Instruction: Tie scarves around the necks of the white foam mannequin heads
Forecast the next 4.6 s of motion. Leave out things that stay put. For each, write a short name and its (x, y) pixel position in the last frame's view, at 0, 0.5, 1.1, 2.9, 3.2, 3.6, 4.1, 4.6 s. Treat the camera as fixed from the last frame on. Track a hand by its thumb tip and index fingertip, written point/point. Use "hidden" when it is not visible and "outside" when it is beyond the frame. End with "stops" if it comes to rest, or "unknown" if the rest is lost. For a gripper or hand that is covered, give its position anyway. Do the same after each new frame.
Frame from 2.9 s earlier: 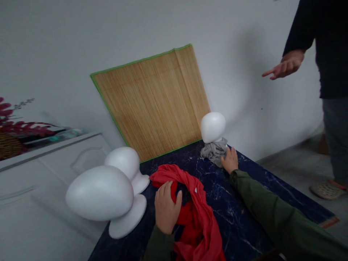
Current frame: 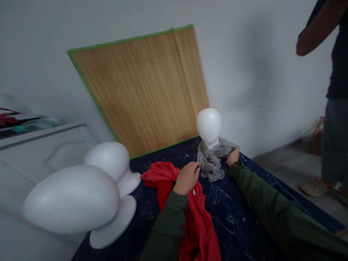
white foam mannequin head: hidden (209, 128) (210, 130) (215, 125) (227, 124) (224, 127) (221, 130) hidden
gray scarf: hidden (208, 159) (196, 166) (193, 165) (182, 166) (179, 169) (173, 174) (177, 174)
left hand: (200, 171)/(202, 165) (193, 169)/(196, 167) (178, 168)/(180, 167) (174, 161)/(174, 160) (148, 157)/(148, 154) (146, 162)/(140, 161) (192, 168)/(190, 158) (199, 178)/(199, 176)

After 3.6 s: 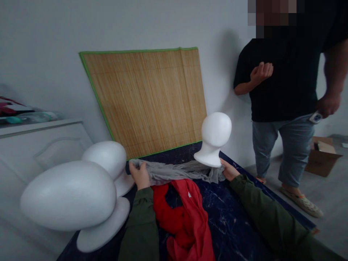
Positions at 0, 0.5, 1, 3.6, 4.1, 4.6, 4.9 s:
white foam mannequin head: (220, 135) (217, 138) hidden hidden hidden outside outside
gray scarf: (177, 172) (171, 176) (174, 177) (175, 192) (183, 201) stops
left hand: (145, 163)/(140, 161) (189, 171)/(187, 162) (195, 181)/(195, 180) unknown

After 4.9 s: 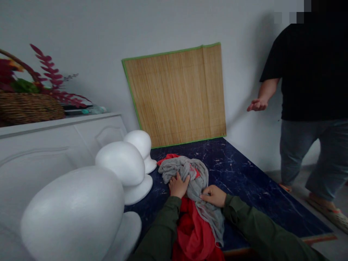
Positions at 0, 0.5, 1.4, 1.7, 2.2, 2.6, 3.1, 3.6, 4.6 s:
left hand: (188, 176)/(177, 171) (188, 173)/(184, 166) (201, 184)/(200, 176) (201, 183)/(200, 176) (201, 183)/(200, 176) (201, 184)/(200, 175) (201, 184)/(200, 175) stops
right hand: (200, 196)/(209, 202) (201, 178)/(198, 178) (205, 183)/(206, 182) (205, 183)/(206, 182) (205, 181)/(203, 180) (213, 167)/(213, 158) (208, 172)/(206, 166) (201, 185)/(199, 180) (203, 182)/(201, 183)

